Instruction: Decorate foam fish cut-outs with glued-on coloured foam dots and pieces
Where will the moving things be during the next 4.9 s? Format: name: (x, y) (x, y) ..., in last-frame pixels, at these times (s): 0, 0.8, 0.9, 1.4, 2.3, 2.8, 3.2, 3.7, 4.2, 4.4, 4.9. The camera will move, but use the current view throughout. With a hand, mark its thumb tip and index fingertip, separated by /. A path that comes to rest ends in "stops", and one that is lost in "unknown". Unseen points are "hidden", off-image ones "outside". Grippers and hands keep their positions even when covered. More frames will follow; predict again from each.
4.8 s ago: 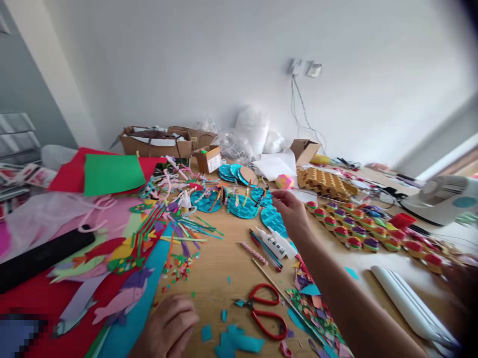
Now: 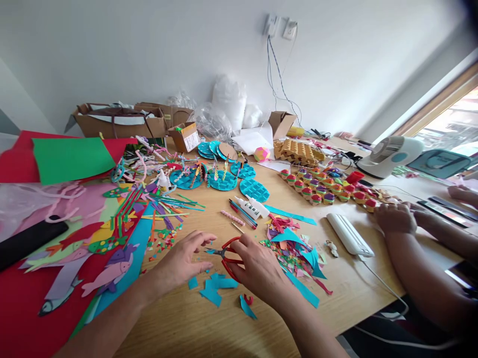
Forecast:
red-handled scissors: (229, 257) (228, 251) (229, 250) (238, 241) (222, 230) stops
pink patterned pen: (232, 218) (232, 218) (232, 218) (232, 218) (232, 218) (227, 210) (223, 204) (227, 207) stops
left hand: (210, 263)/(218, 241) (209, 243)/(211, 248) (208, 240)/(209, 245) (205, 241)/(206, 242) (202, 274)/(208, 285) (200, 291)/(208, 302) (187, 274)/(193, 282) (189, 276)/(201, 273) (192, 271)/(197, 278) (191, 268)/(197, 273) (191, 267)/(198, 273)
right hand: (230, 260)/(227, 251) (229, 254)/(230, 246) (231, 254)/(232, 247) (236, 243)/(236, 235) (226, 232)/(226, 232) (238, 218)/(237, 221) (226, 202)/(230, 206) (223, 264)/(220, 259) (221, 261)/(220, 264) (217, 261)/(215, 264) (213, 264)/(211, 267)

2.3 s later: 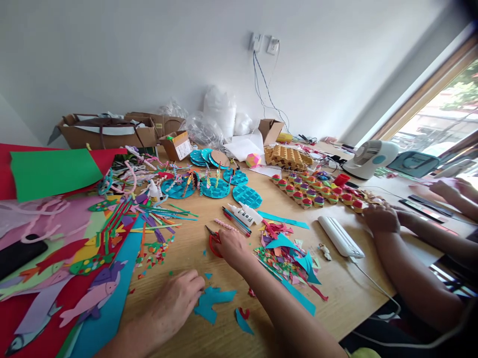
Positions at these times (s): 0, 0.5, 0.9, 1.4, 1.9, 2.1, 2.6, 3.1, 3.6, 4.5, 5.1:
pink patterned pen: (223, 225) (219, 217) (216, 212) (220, 215) stops
left hand: (195, 289)/(201, 301) (193, 309)/(201, 320) (179, 291)/(185, 300) (181, 293)/(195, 288) (184, 287)/(190, 294) (183, 283)/(189, 289) (183, 283)/(190, 289) (181, 281)/(187, 287) (181, 284)/(186, 289) (178, 281)/(184, 282) (181, 286)/(184, 287)
right hand: (219, 242)/(220, 241) (231, 226)/(231, 229) (218, 210)/(223, 214) (217, 277)/(214, 271) (215, 273)/(214, 277) (211, 274)/(209, 277) (207, 277)/(205, 280) (211, 250)/(210, 253) (212, 250)/(207, 251) (222, 273)/(220, 276) (244, 326)/(245, 315)

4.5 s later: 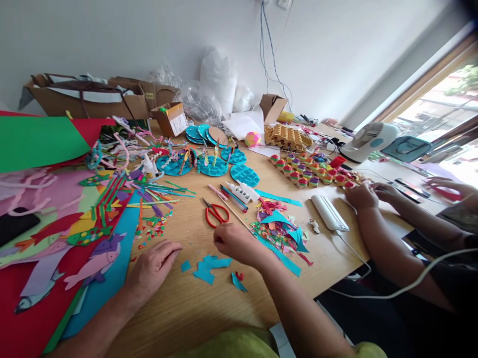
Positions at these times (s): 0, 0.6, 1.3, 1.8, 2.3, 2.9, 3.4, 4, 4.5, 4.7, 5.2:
curved blue foam scrap: (238, 283) (234, 279) (254, 259) (256, 248) hidden hidden hidden hidden hidden hidden hidden
purple and red foam scraps: (251, 249) (251, 249) (251, 249) (251, 249) (251, 249) (255, 252) (282, 225) hidden hidden hidden hidden
left hand: (178, 250)/(184, 251) (182, 254)/(185, 255) (183, 254)/(185, 254) (183, 253)/(185, 253) (184, 254)/(185, 253) (184, 254)/(185, 254) (181, 255)/(184, 253) (179, 250)/(182, 250) (179, 250)/(182, 250) (180, 252)/(184, 252) (184, 260)/(191, 262)
right hand: (220, 243)/(218, 246) (239, 285)/(240, 277) (259, 258)/(257, 262) (257, 251)/(256, 256) (254, 247)/(252, 249) (253, 257)/(251, 258) (285, 228)/(281, 233) (283, 225)/(278, 225) (277, 214)/(274, 217) (255, 234)/(249, 233) (226, 269)/(223, 268)

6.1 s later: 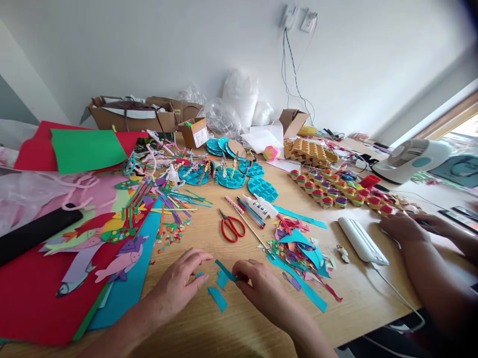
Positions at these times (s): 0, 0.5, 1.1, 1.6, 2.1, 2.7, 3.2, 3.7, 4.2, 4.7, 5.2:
long blue foam strip: (226, 271) (211, 257) (215, 231) (215, 236) stops
short blue foam strip: (218, 298) (218, 298) (218, 298) (218, 298) (218, 298) (218, 298) (218, 298) (218, 298) (216, 296) (219, 287) (214, 274)
small blue foam piece: hidden (222, 274) (222, 274) (222, 274) (222, 274) (220, 273) (222, 266) (206, 262) (200, 264) (204, 272) (207, 266)
left hand: (203, 274)/(213, 261) (198, 258)/(205, 259) (196, 236)/(196, 228) (190, 276)/(206, 273) (184, 268)/(199, 265) (196, 272)/(209, 271) (195, 271)/(205, 271) (205, 265)/(207, 264) (201, 263)/(198, 266) (204, 272)/(202, 274) (209, 271)/(210, 267)
right hand: (240, 279)/(233, 283) (227, 261)/(221, 263) (227, 240)/(226, 244) (237, 234)/(235, 233) (231, 254)/(228, 251) (225, 271)/(222, 274) (227, 265)/(223, 268) (210, 263)/(207, 265) (220, 302)/(217, 294) (223, 293)/(219, 290) (212, 267)/(213, 266)

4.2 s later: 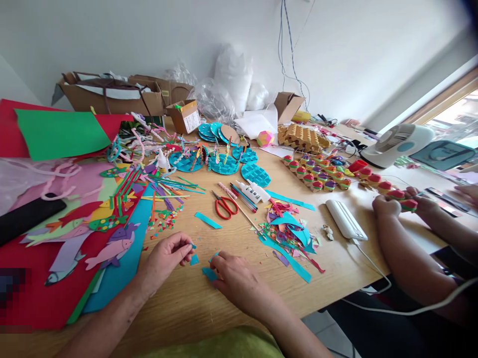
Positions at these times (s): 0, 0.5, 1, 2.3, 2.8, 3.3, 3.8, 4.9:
short blue foam strip: (210, 274) (212, 266) (207, 255) (227, 236) (230, 234) stops
small blue foam square: (194, 261) (194, 261) (194, 261) (194, 261) (194, 261) (193, 260) (198, 241) (196, 237)
small blue foam piece: (193, 247) (197, 254) (200, 249) (187, 238) (185, 237) (183, 233) (187, 236) (194, 238)
left hand: (194, 246)/(192, 249) (197, 254)/(196, 256) (202, 252)/(204, 250) (189, 239)/(190, 242) (186, 239)/(188, 237) (183, 239)/(185, 233) (185, 241)/(189, 235) (186, 245)/(194, 237)
right hand: (214, 280)/(211, 273) (217, 272)/(213, 270) (205, 249)/(206, 249) (230, 236)/(227, 238) (222, 260)/(216, 261) (201, 256)/(198, 260) (199, 247)/(205, 243) (204, 242)/(197, 243)

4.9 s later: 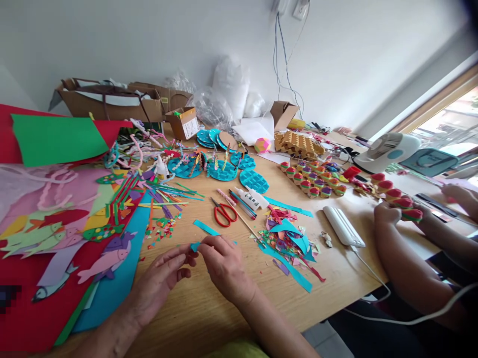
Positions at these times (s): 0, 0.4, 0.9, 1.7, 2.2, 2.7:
small blue foam square: (196, 247) (187, 250) (190, 252) (279, 229) hidden hidden
small blue foam piece: (194, 248) (186, 249) (187, 252) (276, 228) hidden hidden
left hand: (185, 255)/(193, 246) (188, 253)/(189, 250) (187, 256)/(192, 252) (187, 257)/(187, 250) (187, 256)/(187, 250) (189, 260)/(185, 272)
right hand: (204, 251)/(196, 252) (196, 258)/(187, 260) (195, 255)/(195, 256) (284, 233)/(279, 233) (291, 228)/(285, 225) (237, 253)/(232, 245)

